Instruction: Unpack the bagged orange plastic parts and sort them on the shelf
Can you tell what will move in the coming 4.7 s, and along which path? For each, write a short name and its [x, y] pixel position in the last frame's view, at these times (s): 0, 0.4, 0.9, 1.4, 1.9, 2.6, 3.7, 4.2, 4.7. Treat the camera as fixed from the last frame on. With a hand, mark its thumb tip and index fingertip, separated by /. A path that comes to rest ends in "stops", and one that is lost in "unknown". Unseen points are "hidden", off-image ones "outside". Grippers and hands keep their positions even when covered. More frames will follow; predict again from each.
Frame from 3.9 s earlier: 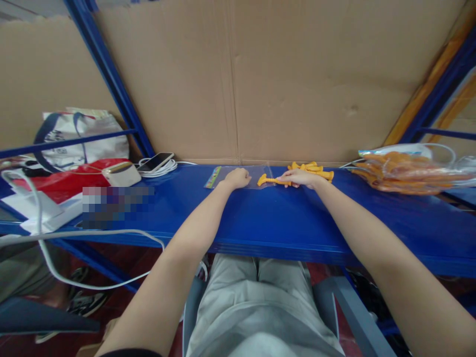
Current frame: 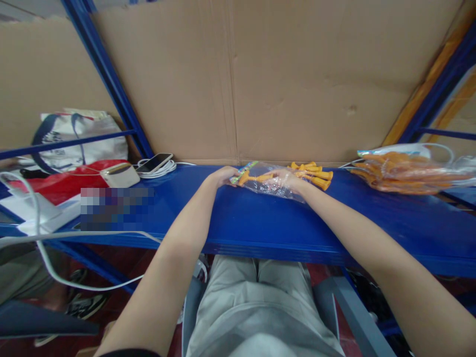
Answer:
clear plastic bag with printed header: [267, 179] [264, 181] [261, 180] [253, 175] [253, 175] [251, 177] [259, 181] stops
orange plastic toy hammer: [254, 178] [251, 183] [246, 183] [239, 180] [238, 179] [238, 180] [249, 184] [249, 183] [249, 188]
left hand: [242, 177]/[246, 176] [249, 174]/[247, 175] [244, 174]/[243, 175] [228, 169]/[228, 169] [229, 170]/[227, 169] [226, 170]/[223, 162] [251, 177]/[247, 168] [249, 177]/[247, 169] [250, 175]/[250, 172]
right hand: [262, 182]/[257, 178] [257, 188]/[253, 181] [257, 188]/[253, 181] [291, 164]/[289, 163] [299, 171]/[299, 173] unknown

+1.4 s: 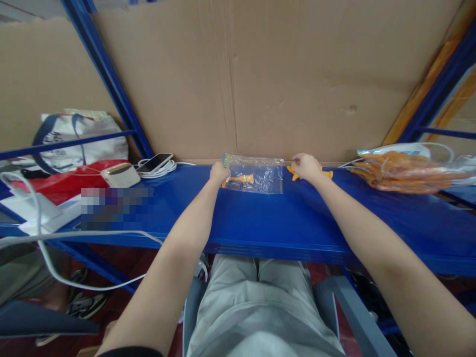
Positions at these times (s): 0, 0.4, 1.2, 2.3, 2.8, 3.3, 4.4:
clear plastic bag with printed header: [253, 175] [253, 175] [251, 177] [259, 181] stops
orange plastic toy hammer: [239, 179] [239, 179] [238, 180] [249, 184] stops
orange plastic toy hammer: hidden hidden hidden [272, 178] [271, 175] [265, 179] [258, 177]
left hand: [229, 169]/[228, 169] [229, 170]/[227, 169] [226, 170]/[223, 162] [251, 177]/[247, 168] [249, 177]/[247, 169] [250, 175]/[250, 172] [253, 170]/[256, 176]
right hand: [291, 164]/[288, 163] [299, 171]/[299, 172] unknown

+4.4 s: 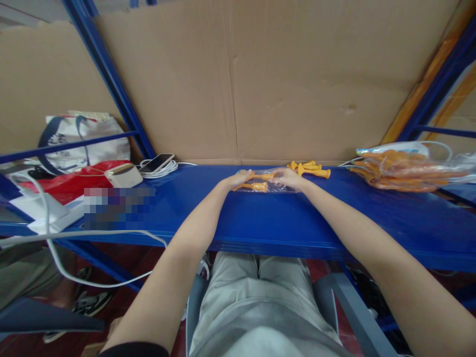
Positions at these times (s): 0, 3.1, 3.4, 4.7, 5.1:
right hand: [267, 180]/[267, 176] [275, 178]/[277, 179] [298, 168]/[299, 165] [295, 167]/[296, 155] [286, 153]/[287, 143]

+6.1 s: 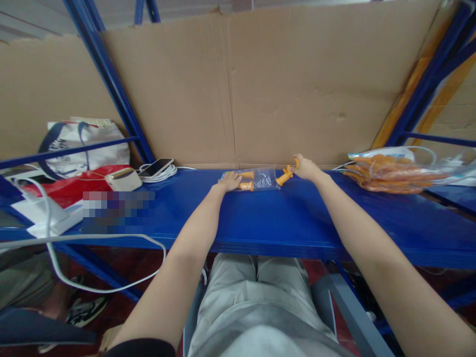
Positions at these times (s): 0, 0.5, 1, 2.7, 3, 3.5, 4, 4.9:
orange plastic toy hammer: [242, 185] [239, 185] [240, 188] [242, 191] [243, 192] [246, 191] [248, 190] [252, 188]
orange plastic toy hammer: [244, 176] [241, 174] [242, 176] [246, 181] [248, 181] [250, 180] [252, 180] [254, 181]
orange plastic toy hammer: [288, 175] [284, 180] [285, 181] [272, 178] [269, 181] [265, 177] stops
left hand: [241, 175]/[238, 173] [238, 175]/[236, 173] [238, 172]/[238, 175] [243, 171]/[246, 179] [247, 171]/[249, 180] unknown
right hand: [289, 168]/[292, 157] [285, 179]/[287, 178] [292, 185]/[290, 184] [279, 180]/[277, 179] [276, 183]/[273, 183] [276, 179]/[273, 175] [268, 170]/[276, 176] [271, 177]/[272, 176]

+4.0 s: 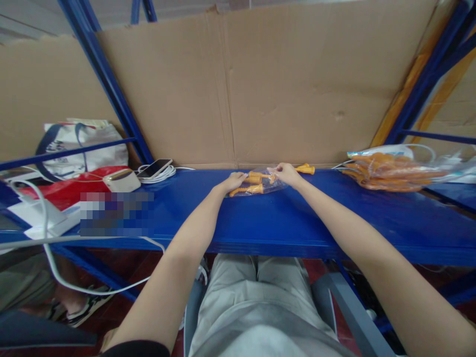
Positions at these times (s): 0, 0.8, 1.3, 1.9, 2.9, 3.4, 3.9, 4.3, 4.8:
left hand: [247, 175]/[249, 179] [250, 178]/[243, 169] [252, 179]/[246, 170] [253, 179]/[247, 169] [254, 179]/[250, 168] [254, 177]/[253, 173] stops
right hand: [267, 169]/[275, 176] [270, 177]/[271, 175] [271, 181]/[271, 177] [274, 177]/[272, 173] [265, 174]/[265, 174] [264, 174]/[258, 180] [257, 184]/[258, 184] [259, 189]/[257, 185] [257, 185]/[253, 182]

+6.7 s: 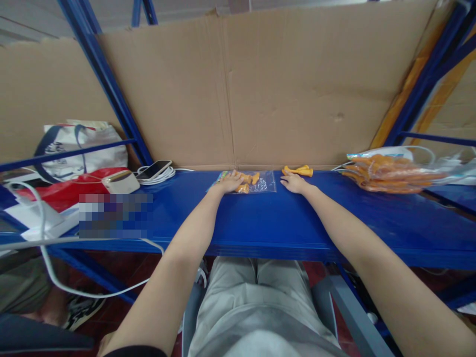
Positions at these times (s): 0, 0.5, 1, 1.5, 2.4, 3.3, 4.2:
orange plastic toy hammer: [297, 172] [297, 172] [297, 172] [297, 172] [290, 178] stops
orange plastic toy hammer: [300, 169] [300, 169] [300, 169] [300, 169] [299, 171] [305, 189] [302, 185]
right hand: [279, 180]/[278, 177] [280, 179]/[282, 175] [281, 180]/[284, 176] [280, 182]/[281, 179] [289, 180]/[284, 177] [287, 178]/[291, 177] [290, 180]/[295, 174]

